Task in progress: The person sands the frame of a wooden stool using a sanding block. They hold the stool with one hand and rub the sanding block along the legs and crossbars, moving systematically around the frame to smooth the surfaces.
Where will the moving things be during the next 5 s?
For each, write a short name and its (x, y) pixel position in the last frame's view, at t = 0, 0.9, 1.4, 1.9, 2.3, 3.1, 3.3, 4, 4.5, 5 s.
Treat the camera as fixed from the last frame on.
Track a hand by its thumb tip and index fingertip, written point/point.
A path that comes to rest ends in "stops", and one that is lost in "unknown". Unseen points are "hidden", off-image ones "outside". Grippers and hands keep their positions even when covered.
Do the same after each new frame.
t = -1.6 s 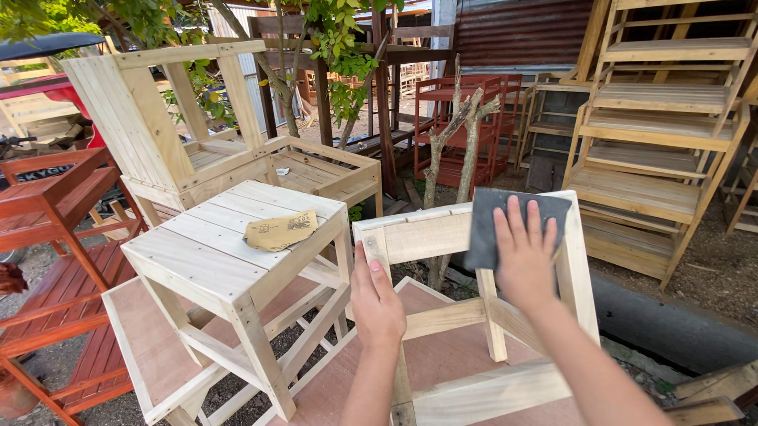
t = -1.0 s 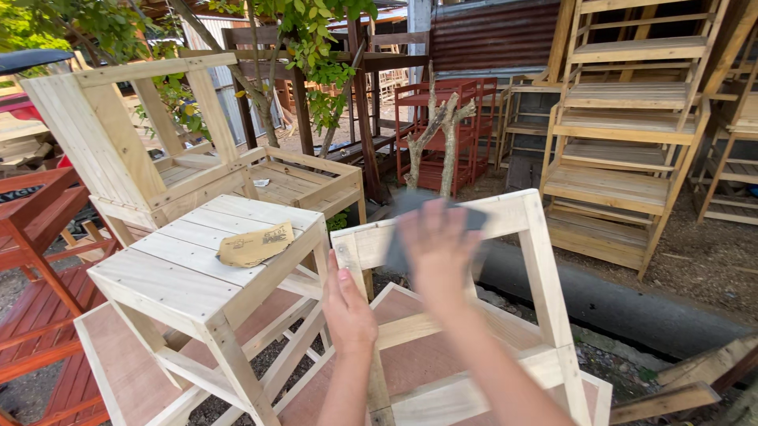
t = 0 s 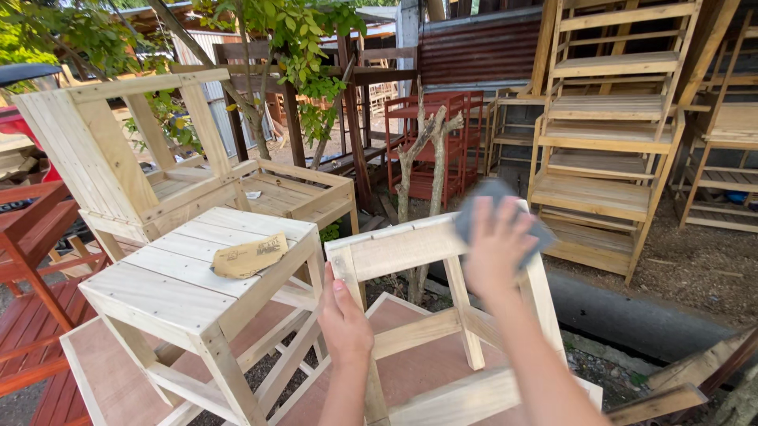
pale wooden stool: (450, 323) (447, 322) (445, 327) (443, 327) (436, 323) (423, 343) (430, 342) (442, 347) stops
dark gray sanding pad: (502, 225) (467, 227) (410, 250) (383, 261) (372, 269) (327, 276) (325, 270) (327, 311) (321, 290) (314, 264)
left hand: (336, 282)/(328, 264) (330, 282)/(328, 265) (346, 279)/(323, 255) (352, 280)/(332, 256) (391, 283)/(345, 248) (363, 291)/(327, 244) (358, 274)/(324, 245) (372, 278)/(339, 244) (357, 270)/(319, 240) (355, 260)/(316, 231)
right hand: (478, 245)/(484, 195) (458, 251)/(440, 207) (399, 280)/(375, 243) (412, 305)/(394, 248) (494, 279)/(518, 228) (494, 295)/(518, 242) (504, 298)/(529, 247) (522, 308)/(552, 257) (521, 312)/(550, 268) (522, 315)/(552, 272)

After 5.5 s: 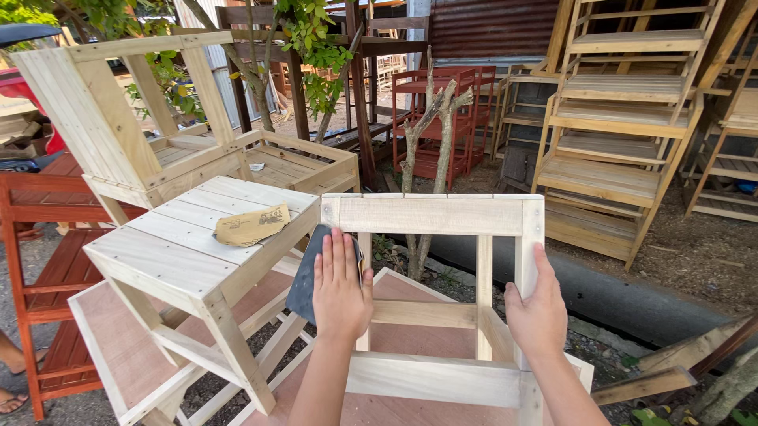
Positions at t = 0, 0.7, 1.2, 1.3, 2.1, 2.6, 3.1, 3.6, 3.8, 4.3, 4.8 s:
dark gray sanding pad: (322, 275) (329, 238) (335, 247) (324, 233) (344, 252) (357, 227) (342, 211) (383, 209) (422, 213) (316, 261) (331, 286)
left hand: (365, 276)/(341, 243) (365, 226)/(325, 199) (367, 224)/(329, 200) (347, 219)/(313, 198) (379, 226)/(343, 199) (409, 230)/(399, 192) (397, 208)/(376, 174) (430, 209)/(422, 173) (467, 224)/(452, 182) (353, 250)/(333, 219) (377, 282)/(366, 245)
right hand: (510, 288)/(542, 247) (516, 312)/(554, 275) (511, 311)/(551, 276) (515, 314)/(555, 276) (513, 311)/(554, 274) (521, 311)/(563, 270) (526, 315)/(568, 275) (511, 306)/(549, 264) (507, 304)/(543, 259) (506, 297)/(548, 256) (523, 282)/(563, 262)

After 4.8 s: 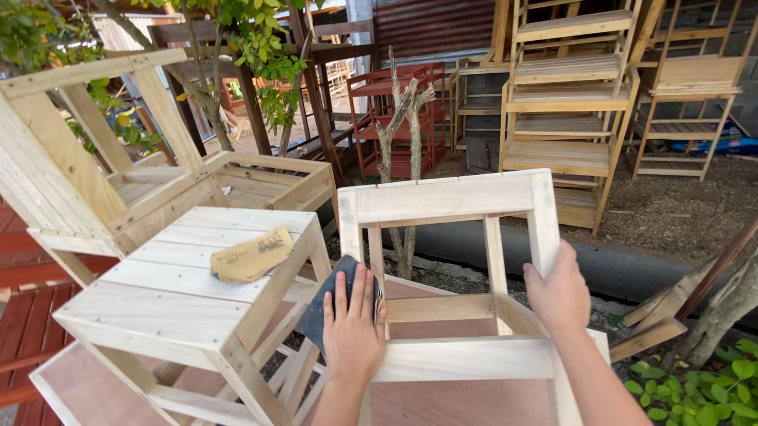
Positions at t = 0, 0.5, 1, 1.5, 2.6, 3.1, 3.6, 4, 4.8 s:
dark gray sanding pad: (339, 305) (340, 284) (338, 287) (388, 312) (469, 237) (477, 238) (480, 248) (482, 242) (417, 239)
left hand: (385, 292)/(367, 256) (390, 301)/(372, 266) (384, 298)/(366, 264) (438, 288)/(409, 257) (452, 217)/(437, 202) (480, 228)/(464, 212) (466, 235)/(455, 223) (471, 230)/(464, 214) (453, 263)/(395, 226)
right hand: (528, 266)/(561, 240) (540, 276)/(574, 251) (529, 272)/(563, 245) (529, 272)/(561, 246) (534, 284)/(567, 259) (531, 291)/(565, 264) (533, 295)/(567, 269) (529, 290)/(562, 263) (524, 273)/(554, 248)

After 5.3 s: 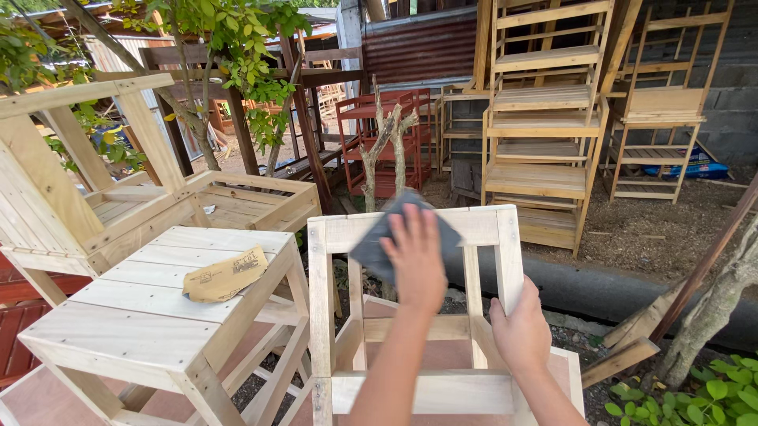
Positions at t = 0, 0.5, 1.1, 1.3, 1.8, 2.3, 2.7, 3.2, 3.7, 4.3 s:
dark gray sanding pad: (403, 239) (399, 245) (404, 250) (368, 247) (418, 251) (357, 251) (361, 250) (411, 250) (426, 236) (322, 288)
left hand: (419, 249)/(419, 199) (423, 254)/(398, 209) (416, 263)/(363, 232) (404, 264)/(345, 245) (427, 258)/(376, 228) (397, 263)/(339, 241) (402, 260)/(342, 247) (422, 254)/(412, 213) (432, 242)/(455, 202) (347, 308)/(332, 260)
right hand: (495, 303)/(523, 277) (498, 301)/(527, 276) (497, 302)/(525, 276) (496, 302)/(525, 274) (493, 301)/(519, 273) (492, 302)/(520, 274) (494, 306)/(522, 277) (492, 303)/(519, 274) (496, 298)/(525, 269) (504, 290)/(534, 261)

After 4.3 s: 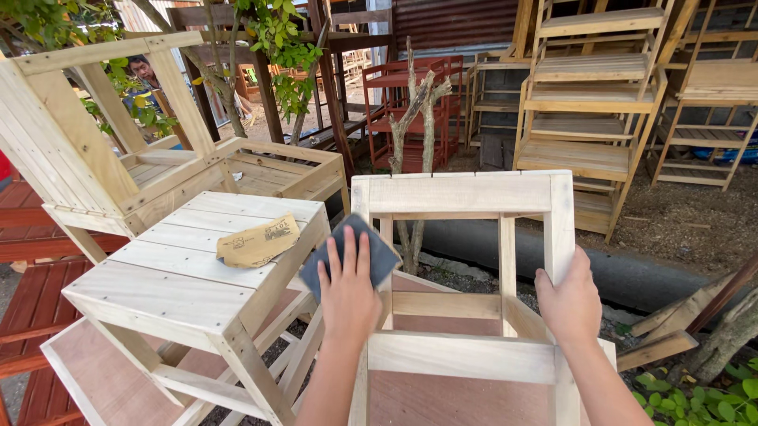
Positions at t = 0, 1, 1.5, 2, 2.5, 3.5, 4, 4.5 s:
dark gray sanding pad: (349, 260) (362, 293) (364, 235) (375, 240) (371, 266) (365, 276) (373, 255) (370, 247)
left hand: (374, 282)/(361, 233) (405, 321)/(380, 278) (381, 249)/(340, 225) (365, 219)/(347, 228) (373, 232)/(349, 242) (372, 255)/(350, 258) (378, 232)/(356, 240) (374, 239)/(350, 238)
right hand: (540, 273)/(575, 245) (542, 266)/(578, 240) (545, 278)/(581, 251) (546, 281)/(585, 255) (549, 288)/(589, 263) (540, 280)/(580, 250) (556, 286)/(596, 255) (552, 286)/(588, 256)

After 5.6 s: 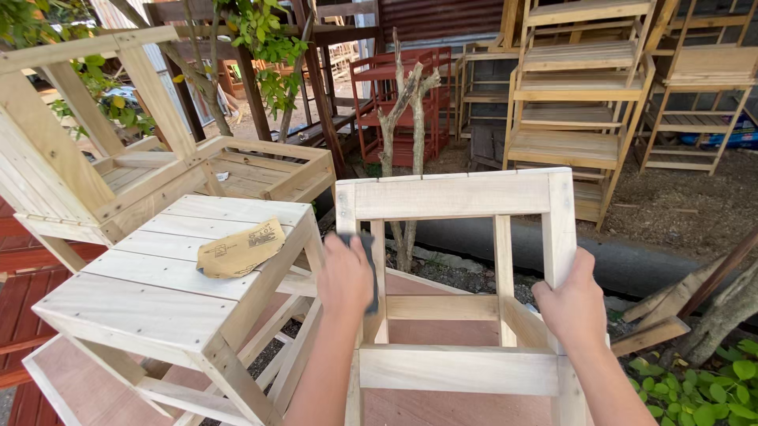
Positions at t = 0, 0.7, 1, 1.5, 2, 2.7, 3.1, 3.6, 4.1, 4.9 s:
dark gray sanding pad: (359, 267) (358, 276) (360, 277) (359, 283) (362, 323) (358, 297) (355, 273) (350, 257) (352, 274) (349, 242)
left hand: (357, 243)/(342, 249) (359, 244)/(325, 228) (357, 247)/(322, 227) (362, 265)/(332, 237) (381, 340)/(344, 269) (372, 319)/(355, 264) (367, 294)/(357, 254) (365, 284)/(348, 242) (362, 300)/(351, 260) (359, 283)/(348, 243)

